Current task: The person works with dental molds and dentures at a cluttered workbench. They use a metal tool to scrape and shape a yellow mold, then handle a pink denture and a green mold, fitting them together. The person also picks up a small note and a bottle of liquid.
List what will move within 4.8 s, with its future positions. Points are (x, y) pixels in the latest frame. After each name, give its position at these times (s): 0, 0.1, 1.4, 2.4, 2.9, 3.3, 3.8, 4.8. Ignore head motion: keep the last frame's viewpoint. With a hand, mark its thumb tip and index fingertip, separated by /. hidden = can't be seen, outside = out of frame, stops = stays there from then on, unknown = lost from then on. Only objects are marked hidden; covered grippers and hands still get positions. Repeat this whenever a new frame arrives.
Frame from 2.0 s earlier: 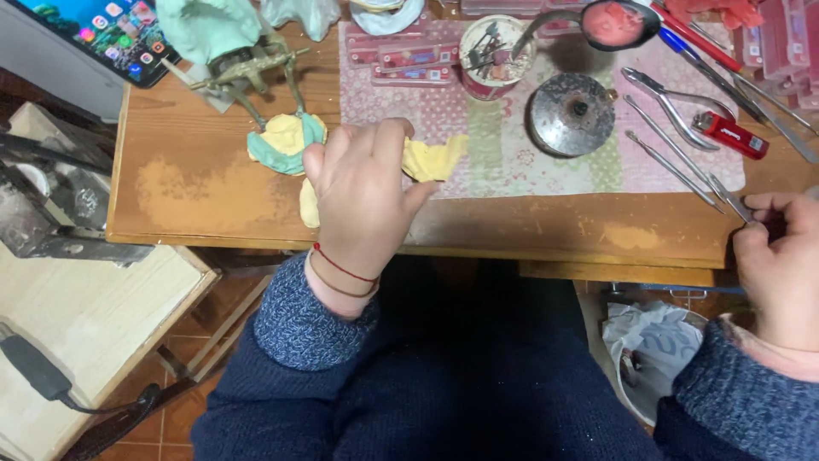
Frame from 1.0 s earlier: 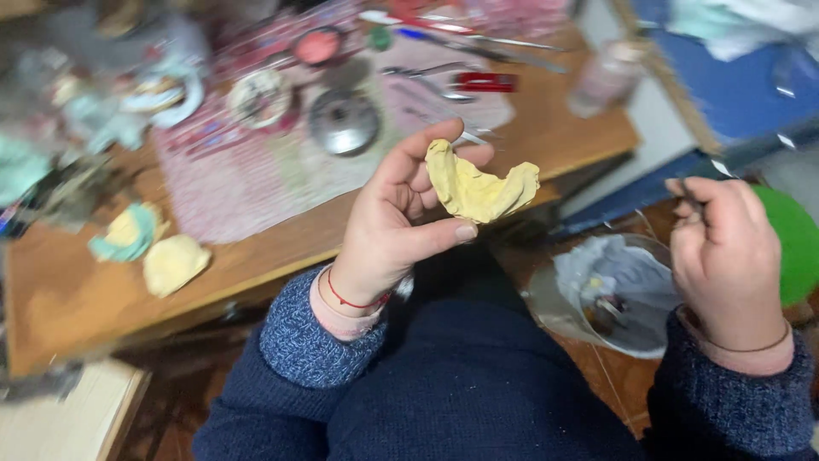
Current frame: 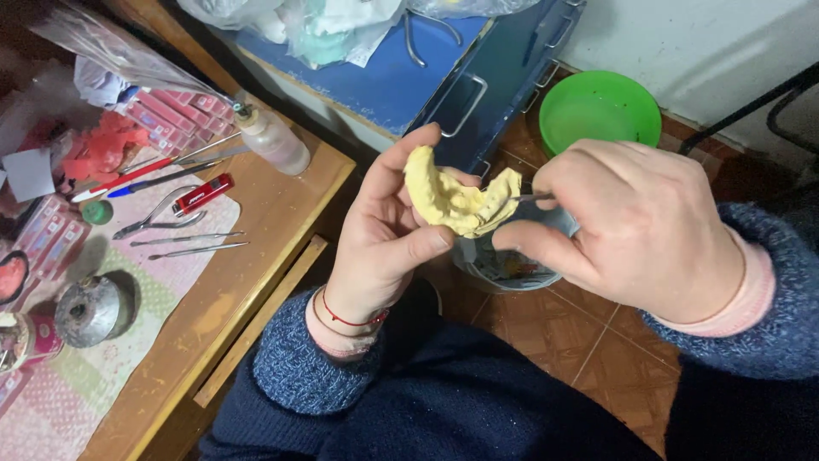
yellow horseshoe-shaped lower dental cast: (461, 201) (461, 201) (453, 198) (441, 201) (459, 188) (494, 177) (519, 174) (497, 189)
flat metal scraping knife: (535, 197) (542, 197) (507, 206) (497, 199) (504, 191) (560, 189) (578, 185) (553, 195)
left hand: (448, 235)/(434, 132) (457, 241)/(435, 135) (460, 239)/(429, 173) (430, 224)/(425, 170) (454, 197)/(446, 165) (512, 216)/(476, 150) (523, 221)/(510, 149) (508, 231)/(485, 165)
right hand: (496, 248)/(548, 201) (511, 236)/(562, 200) (476, 233)/(532, 207) (459, 235)/(548, 208) (486, 221)/(537, 199) (538, 215)/(577, 189) (550, 200)/(597, 185) (532, 213)/(575, 195)

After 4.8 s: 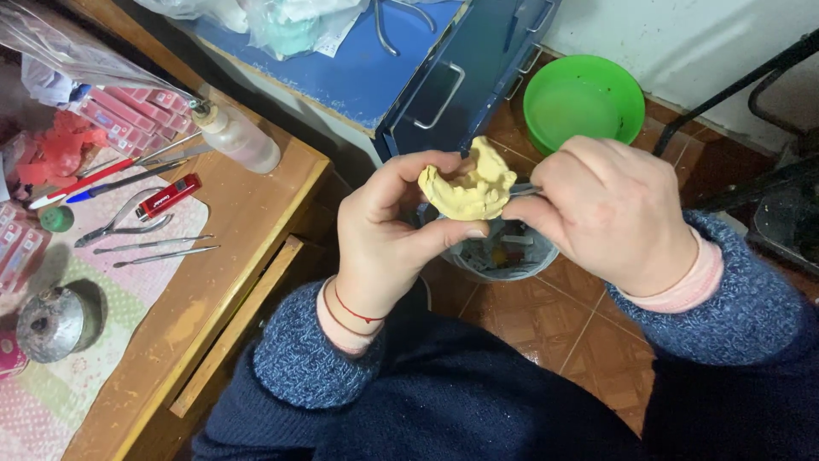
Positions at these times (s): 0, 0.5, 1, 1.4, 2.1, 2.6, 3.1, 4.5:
yellow horseshoe-shaped lower dental cast: (467, 187) (459, 187) (455, 181) (447, 179) (443, 164) (454, 174) (340, 254) outside
flat metal scraping knife: (526, 191) (497, 191) (486, 191) (485, 181) (481, 184) (551, 176) (382, 245) hidden
left hand: (480, 230)/(454, 162) (477, 221)/(445, 149) (478, 212)/(441, 151) (467, 204)/(433, 156) (462, 192)/(433, 155) (444, 213)/(432, 164) (329, 287)/(301, 230) outside
right hand: (505, 210)/(548, 190) (492, 221)/(532, 192) (490, 212)/(520, 194) (480, 209)/(520, 188) (484, 201)/(519, 193) (563, 174)/(571, 171) (488, 203)/(474, 179) unknown

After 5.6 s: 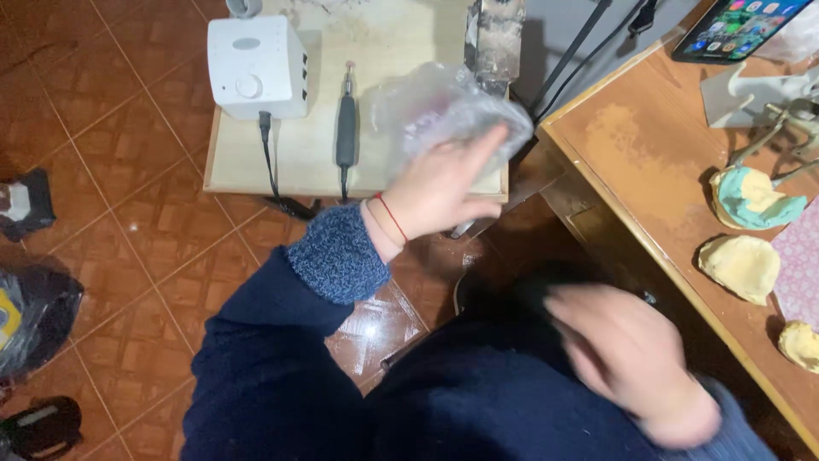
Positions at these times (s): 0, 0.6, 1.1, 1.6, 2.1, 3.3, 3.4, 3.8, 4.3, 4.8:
yellow rounded upper dental cast: (740, 266) (740, 266) (740, 266) (740, 266) (740, 266) (631, 221) (626, 230) (618, 242) (640, 286) (621, 310)
clear plastic bag: (445, 118) (410, 101) (422, 92) (424, 116) stops
pink full upper denture: (433, 124) (418, 88) (431, 104) (445, 124) (552, 270) (679, 362) (675, 351) (650, 334) (642, 334) (637, 349)
left hand: (489, 187)/(487, 123) (418, 154)/(390, 151) (423, 102)/(415, 101) (427, 135)/(432, 125) (537, 241)/(548, 251) (620, 272)/(657, 185) (612, 285)/(658, 188) (582, 305)/(644, 215) (623, 371)/(675, 313) (609, 368)/(679, 321)
right hand: (568, 333)/(562, 311) (429, 121)/(424, 114) (449, 140)/(447, 138) (468, 146)/(449, 104) (572, 293)/(588, 271) (687, 363)/(723, 358) (686, 348)/(725, 344) (665, 323)/(703, 317) (647, 312)/(704, 326) (642, 362)/(683, 305)

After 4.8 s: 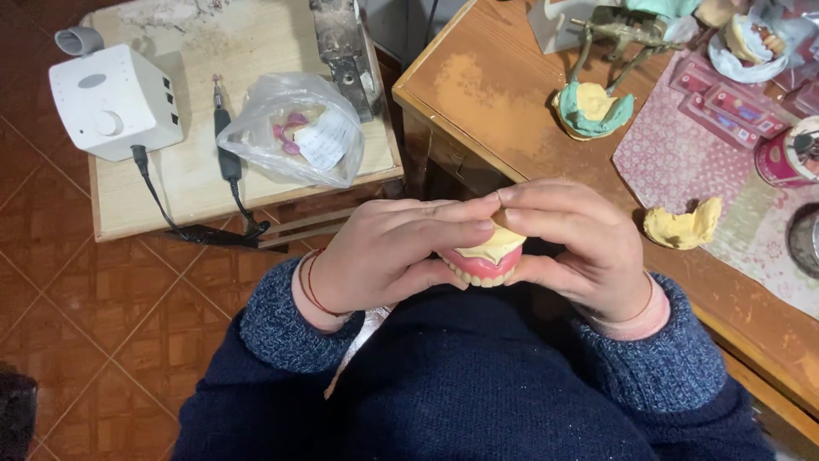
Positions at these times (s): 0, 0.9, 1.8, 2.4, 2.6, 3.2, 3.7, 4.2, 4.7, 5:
yellow rounded upper dental cast: (493, 241) (479, 192) (470, 196) (493, 207) (491, 207) (508, 207) (600, 199) (603, 205) (504, 229) (386, 220)
clear plastic bag: (294, 131) (294, 131) (294, 131) (294, 131) (294, 131) (294, 131) (294, 131) (294, 131) (294, 131) (298, 148)
pink full upper denture: (482, 265) (470, 210) (471, 217) (482, 223) (480, 223) (504, 225) (519, 109) (509, 97) stops
left hand: (466, 291)/(488, 225) (474, 208)/(470, 177) (466, 209)/(473, 182) (484, 216)/(482, 179) (490, 219)/(485, 179) (503, 225)/(512, 190) (520, 103)/(523, 89) (511, 110)/(508, 86) (307, 178)/(307, 165) (269, 177)/(250, 155)
right hand: (504, 278)/(509, 214) (484, 247)/(528, 154) (474, 247)/(504, 184) (490, 249)/(520, 195) (489, 242)/(515, 196) (543, 235)/(518, 198) (680, 204)/(634, 157) (695, 203)/(636, 154) (492, 237)/(485, 199) (382, 230)/(357, 194)

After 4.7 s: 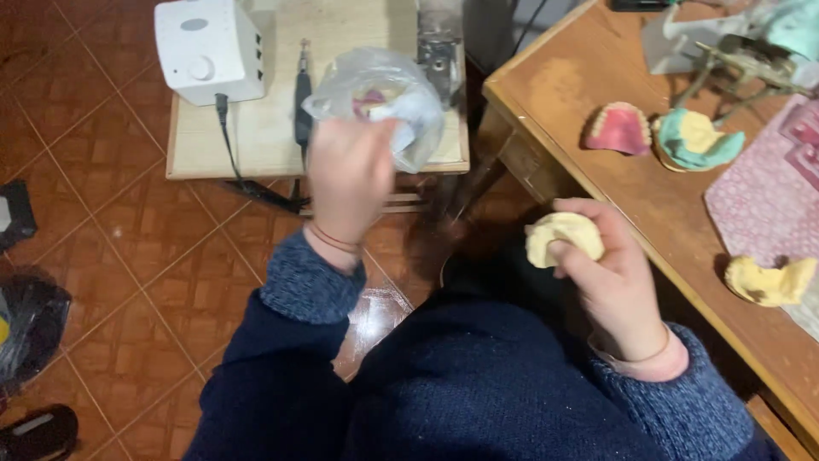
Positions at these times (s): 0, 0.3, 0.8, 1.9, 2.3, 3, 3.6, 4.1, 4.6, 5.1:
yellow rounded upper dental cast: (564, 239) (438, 200) hidden (386, 79) stops
clear plastic bag: (376, 105) (378, 110) (350, 65) (370, 84) stops
white handwritten note: (407, 118) (407, 118) (380, 103) (373, 108) (369, 134) (428, 172) (440, 172) (439, 173) (436, 176) (446, 198)
left hand: (392, 139)/(396, 126) (349, 130)/(338, 104) (321, 119)/(326, 66) (336, 122)/(314, 97) (327, 152)/(316, 152) (383, 181)/(357, 195) (391, 175)/(361, 188) (391, 177)/(361, 187) (388, 179)/(358, 190) (403, 209)/(389, 197)
right hand: (561, 242)/(563, 203) (449, 209)/(434, 167) (379, 57)/(377, 43) (373, 84)/(364, 66) (409, 137)/(412, 88) (476, 186)/(506, 176) (492, 186)/(532, 179) (492, 188)/(532, 181) (489, 191)/(531, 186) (461, 202)/(456, 190)

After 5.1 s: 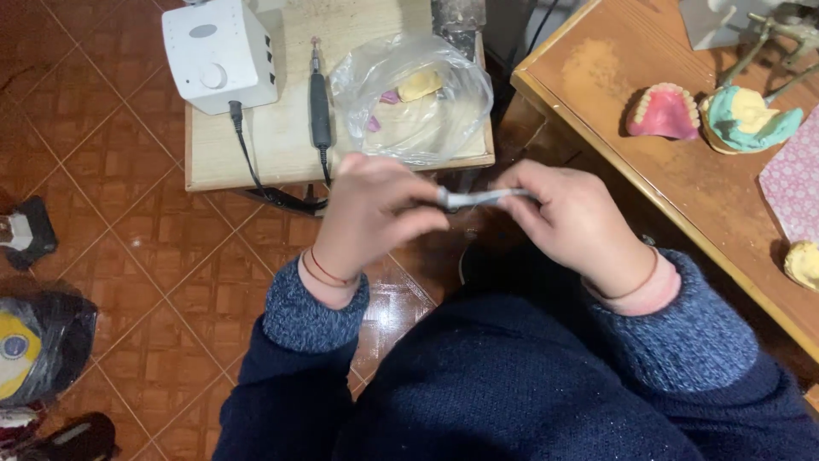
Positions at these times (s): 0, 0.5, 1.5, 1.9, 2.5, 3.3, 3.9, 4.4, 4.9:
yellow horseshoe-shaped lower dental cast: (804, 264) (804, 264) (804, 264) (804, 264) (776, 307) (762, 330) (754, 353) (787, 341) (796, 326)
clear plastic bag: (411, 99) (400, 83) (413, 104) stops
white handwritten note: (480, 199) (404, 120) (434, 127) stops
small pink partial denture: (381, 109) (381, 109) (579, 206) (704, 298) outside outside outside outside outside
left hand: (439, 212)/(425, 199) (362, 132)/(351, 89) (522, 214)/(545, 179) (668, 324)/(697, 306) (790, 328)/outside (815, 370)/outside outside outside outside
right hand: (499, 204)/(494, 191) (407, 135)/(414, 127) (592, 215)/(625, 202) (741, 344)/outside (788, 338)/outside (796, 368)/outside (817, 384)/outside outside outside

